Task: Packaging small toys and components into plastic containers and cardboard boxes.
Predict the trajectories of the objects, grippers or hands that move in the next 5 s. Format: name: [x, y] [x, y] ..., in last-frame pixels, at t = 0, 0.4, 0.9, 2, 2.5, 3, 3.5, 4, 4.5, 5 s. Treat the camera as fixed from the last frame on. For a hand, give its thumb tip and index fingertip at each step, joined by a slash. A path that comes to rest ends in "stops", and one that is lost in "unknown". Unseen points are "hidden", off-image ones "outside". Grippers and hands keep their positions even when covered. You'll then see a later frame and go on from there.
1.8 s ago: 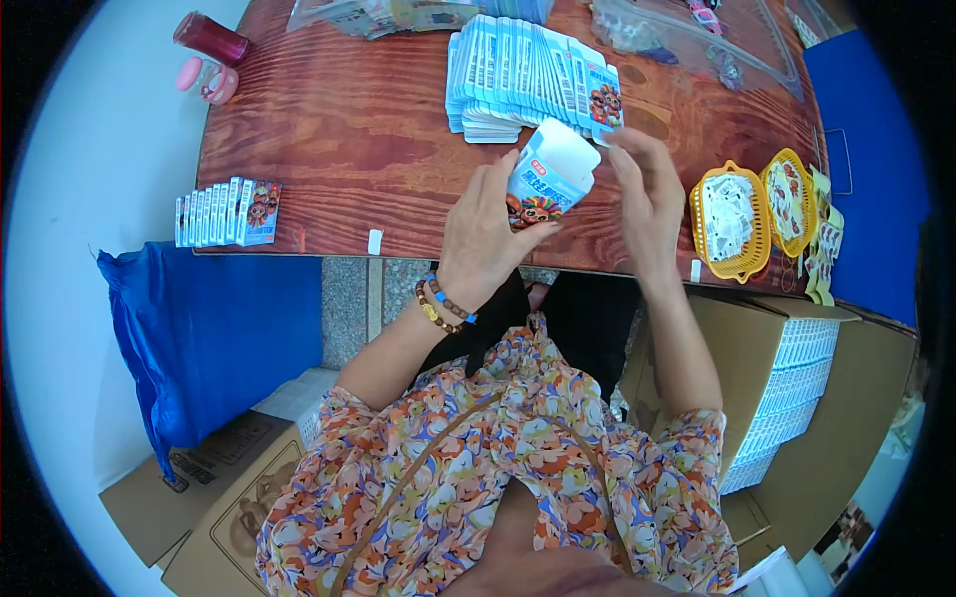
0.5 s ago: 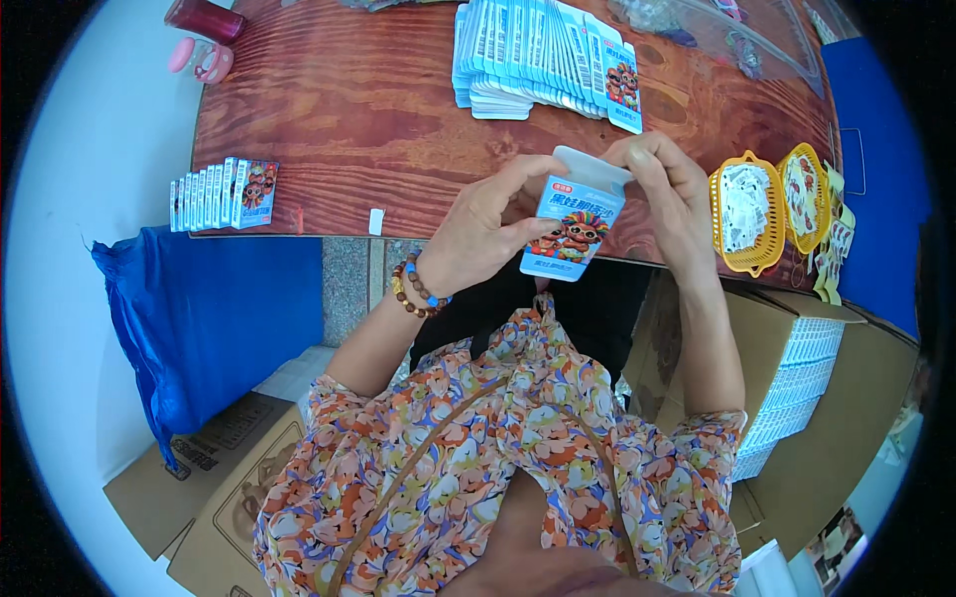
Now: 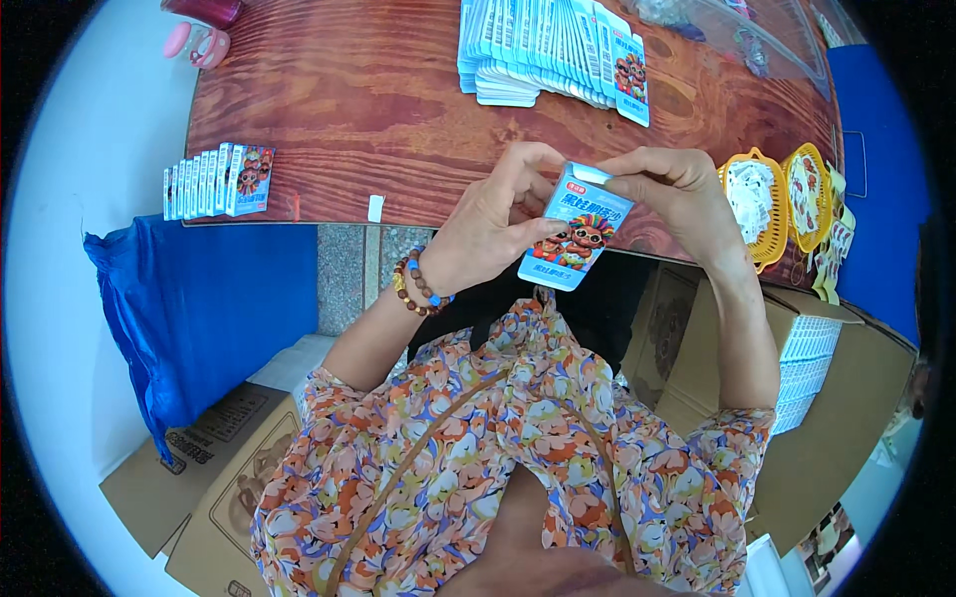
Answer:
blue cartoon-printed carton: [575, 230] [583, 217] [580, 233] [462, 39] [481, 46] [581, 108] [610, 132] [638, 211] [647, 212] [656, 213]
square silver-white packet: hidden hidden hidden hidden outside [637, 90] hidden hidden hidden hidden
left hand: [563, 227]/[557, 159] [575, 219]/[569, 141] [573, 233]/[582, 171] [501, 72]/[429, 20] [509, 83]/[443, 30] [585, 150]/[552, 59] [606, 175]/[575, 89] [624, 253]/[625, 168] unknown
right hand: [612, 189]/[595, 170] [619, 192]/[598, 159] [626, 215]/[615, 187] outside outside [679, 96]/[670, 51] [782, 147]/[779, 129] [740, 191]/[746, 185] [745, 217]/[749, 210] [755, 214]/[757, 214]

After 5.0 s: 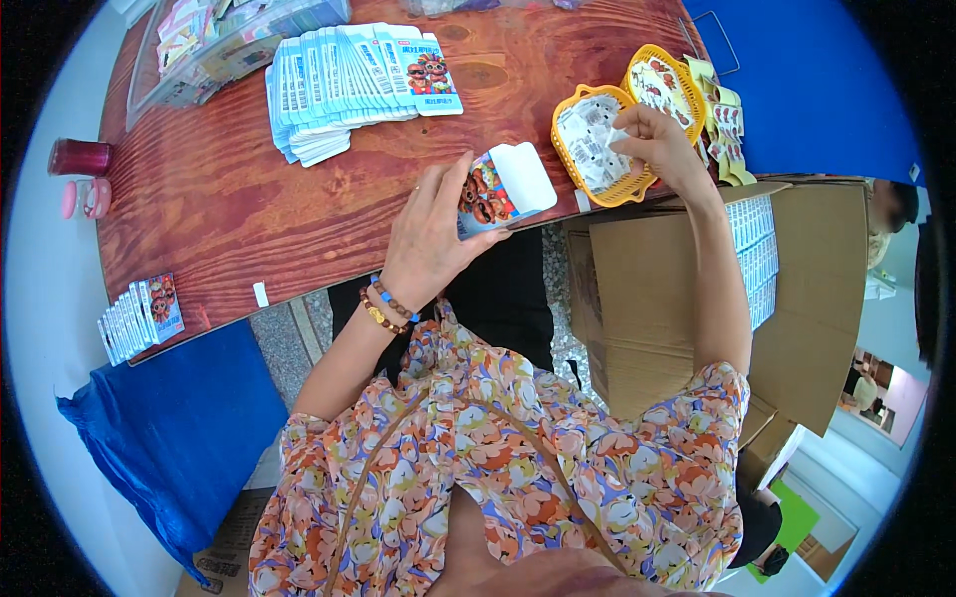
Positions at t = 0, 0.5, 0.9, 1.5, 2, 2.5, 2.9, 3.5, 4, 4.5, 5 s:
blue cartoon-printed carton: [500, 190] [517, 179] [517, 172] [513, 174] [499, 171] [506, 173] [515, 168] [529, 164] [511, 163] [493, 169] [507, 159]
small white label: [618, 140] [539, 170] [537, 148] hidden hidden hidden hidden hidden hidden hidden hidden
small picture sticker: hidden hidden hidden hidden hidden hidden [668, 80] [550, 135] hidden hidden hidden
small picture sticker: hidden hidden hidden hidden hidden hidden hidden hidden hidden [657, 75] [536, 123]
left hand: [497, 233]/[470, 153] [509, 220]/[490, 144] [509, 215]/[484, 138] [514, 215]/[480, 141] [505, 214]/[468, 139] [511, 214]/[477, 141] [517, 210]/[483, 135] [528, 208]/[498, 131] [514, 205]/[481, 133] [502, 211]/[463, 139] [514, 204]/[472, 129]
right hand: [614, 140]/[618, 139] [545, 160]/[544, 154] [550, 153]/[548, 138] [660, 68]/[654, 63] [651, 94]/[654, 87] [644, 95]/[654, 97] [669, 86]/[666, 82] [565, 138]/[565, 130] [648, 60]/[649, 58] [658, 80]/[667, 82] [551, 121]/[552, 121]

